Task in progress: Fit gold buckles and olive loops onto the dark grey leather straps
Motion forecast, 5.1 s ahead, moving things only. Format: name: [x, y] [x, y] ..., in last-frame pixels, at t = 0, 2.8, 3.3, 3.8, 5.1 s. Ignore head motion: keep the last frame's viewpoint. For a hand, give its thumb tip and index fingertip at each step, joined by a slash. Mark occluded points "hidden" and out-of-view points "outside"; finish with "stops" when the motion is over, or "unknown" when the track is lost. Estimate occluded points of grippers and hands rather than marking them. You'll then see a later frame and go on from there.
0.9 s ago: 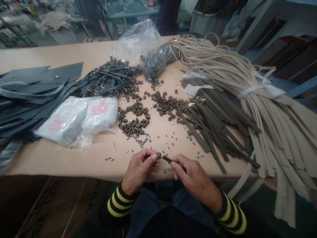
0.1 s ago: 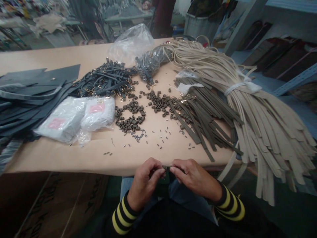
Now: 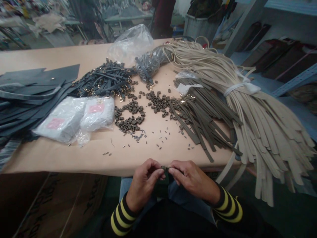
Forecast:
dark olive-grey leather strap: [171, 171] hidden hidden [185, 130] [198, 143]
left hand: [163, 169]/[161, 171] [155, 88]/[156, 89] [160, 99]/[163, 98] [160, 101]/[161, 101] [157, 112]/[157, 111]

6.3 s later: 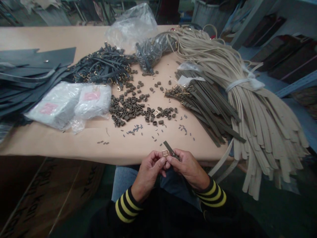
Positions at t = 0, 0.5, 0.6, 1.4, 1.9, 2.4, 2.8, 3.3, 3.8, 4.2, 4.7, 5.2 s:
dark olive-grey leather strap: [172, 151] [173, 163] [174, 165] [170, 177] [171, 178] [168, 179] [165, 175] [162, 170] [161, 170] [161, 169] [162, 172] [168, 185]
olive keeper loop: [175, 155] [178, 168] [179, 169] hidden hidden hidden hidden hidden hidden hidden hidden hidden
gold buckle: [165, 154] [167, 173] [167, 172] [163, 172] [166, 174] [169, 177] [166, 173] [167, 174] [167, 173] [166, 172] [167, 175] [170, 183]
left hand: [168, 158]/[165, 160] [169, 171]/[165, 176] [168, 169]/[164, 175] [163, 171]/[160, 178] [166, 170]/[162, 177] [167, 170]/[165, 172] [166, 169]/[163, 174] [165, 169]/[163, 176] [162, 168]/[161, 175] [166, 173]/[164, 176] [165, 176]/[167, 176] [168, 184]/[168, 185]
right hand: [166, 156]/[167, 163] [168, 170]/[174, 178] [168, 171]/[175, 179] [172, 179]/[173, 184] [171, 181]/[171, 185] [167, 176]/[168, 181] [165, 180]/[170, 178] [168, 175]/[170, 180] [166, 175]/[170, 181] [167, 177]/[169, 181] [165, 177]/[168, 177] [168, 182]/[170, 181]

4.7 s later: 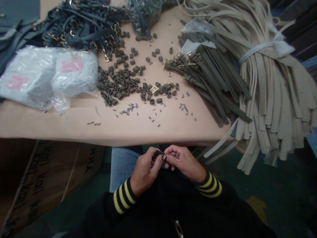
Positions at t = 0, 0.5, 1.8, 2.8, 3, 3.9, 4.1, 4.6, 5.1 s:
dark olive-grey leather strap: [158, 153] [165, 165] [163, 162] [166, 162] [169, 162] [161, 163] [167, 161] [158, 156] [150, 130]
gold buckle: [164, 156] [167, 163] [163, 160] [160, 161] [160, 159] [154, 162] [155, 162] [149, 155] [143, 132]
left hand: [162, 157]/[164, 157] [165, 165]/[164, 166] [163, 162]/[162, 164] [158, 158]/[161, 153] [164, 162]/[163, 163] [157, 162]/[149, 164] [156, 161]/[148, 161] [157, 156]/[154, 160] [145, 130]/[146, 139]
right hand: [162, 158]/[165, 157] [165, 163]/[167, 162] [163, 161]/[165, 162] [170, 163]/[171, 164] [170, 163]/[169, 164] [166, 162]/[166, 165] [162, 161]/[160, 159] [156, 157]/[156, 159] [148, 133]/[147, 132]

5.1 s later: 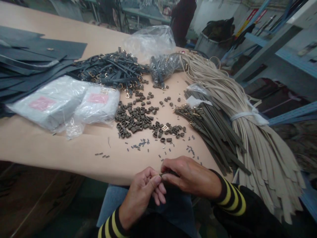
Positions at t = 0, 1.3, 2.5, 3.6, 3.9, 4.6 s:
dark olive-grey leather strap: [167, 173] [176, 157] [186, 162] [187, 162] [186, 161] [182, 191]
olive keeper loop: hidden [170, 162] [184, 169] [183, 167] [181, 167] [185, 194]
gold buckle: [159, 175] [153, 171] [160, 179] [162, 181] [161, 178] [157, 185]
olive keeper loop: hidden [164, 137] [182, 183] [171, 183] [169, 182] [172, 192]
left hand: [164, 175]/[161, 183] [162, 170]/[158, 177] [172, 185]/[168, 192] [172, 188]/[176, 185] [170, 182]/[169, 183] [170, 188]/[167, 194]
right hand: [164, 176]/[162, 175] [165, 139]/[165, 138] [181, 183]/[177, 179] [172, 187]/[174, 184] [171, 184]/[166, 187] [184, 203]/[193, 212]

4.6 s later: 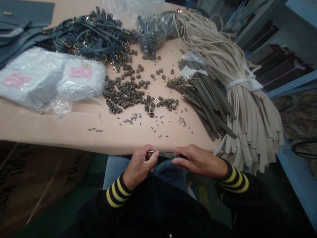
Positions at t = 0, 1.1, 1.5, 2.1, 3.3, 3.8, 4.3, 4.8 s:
dark olive-grey leather strap: [172, 155] [168, 162] [195, 114] [192, 117] stops
gold buckle: [151, 153] [155, 161] [183, 101] [178, 97] stops
dark olive-grey leather strap: hidden hidden hidden [208, 85] [154, 159] [160, 154] [158, 164] [158, 168]
left hand: [160, 152]/[158, 157] [162, 164]/[166, 163] [153, 123]/[152, 116] [153, 125]/[154, 123] [154, 148]/[152, 160] [117, 146]/[118, 155] [156, 154]/[156, 157] [158, 155]/[156, 164]
right hand: [172, 162]/[180, 167] [167, 163]/[171, 172] [184, 105]/[185, 114] [207, 87]/[208, 88] [158, 165]/[156, 163] [204, 158]/[202, 156] [163, 165]/[167, 168] [160, 172]/[161, 172]

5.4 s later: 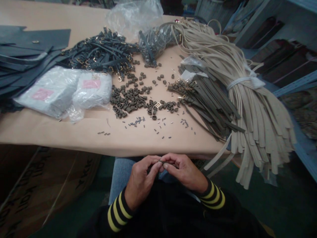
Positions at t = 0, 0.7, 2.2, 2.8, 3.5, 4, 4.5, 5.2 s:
dark olive-grey leather strap: [161, 163] [157, 160] [169, 141] [170, 135] [169, 151] [164, 151] [179, 128] [179, 129]
olive keeper loop: hidden hidden [153, 112] [161, 133] [165, 149] [172, 137] [178, 127] [178, 128]
left hand: [161, 164]/[165, 166] [153, 160]/[156, 164] [155, 122]/[157, 124] [162, 131]/[158, 135] [166, 147]/[163, 143] [168, 145]/[165, 153] [160, 106]/[161, 109] [160, 102]/[159, 103]
right hand: [162, 166]/[159, 165] [163, 166]/[161, 165] [165, 139]/[168, 146] [170, 137]/[172, 147] [168, 152]/[172, 164] [165, 148]/[164, 151] [178, 129]/[177, 135] [178, 130]/[177, 133]

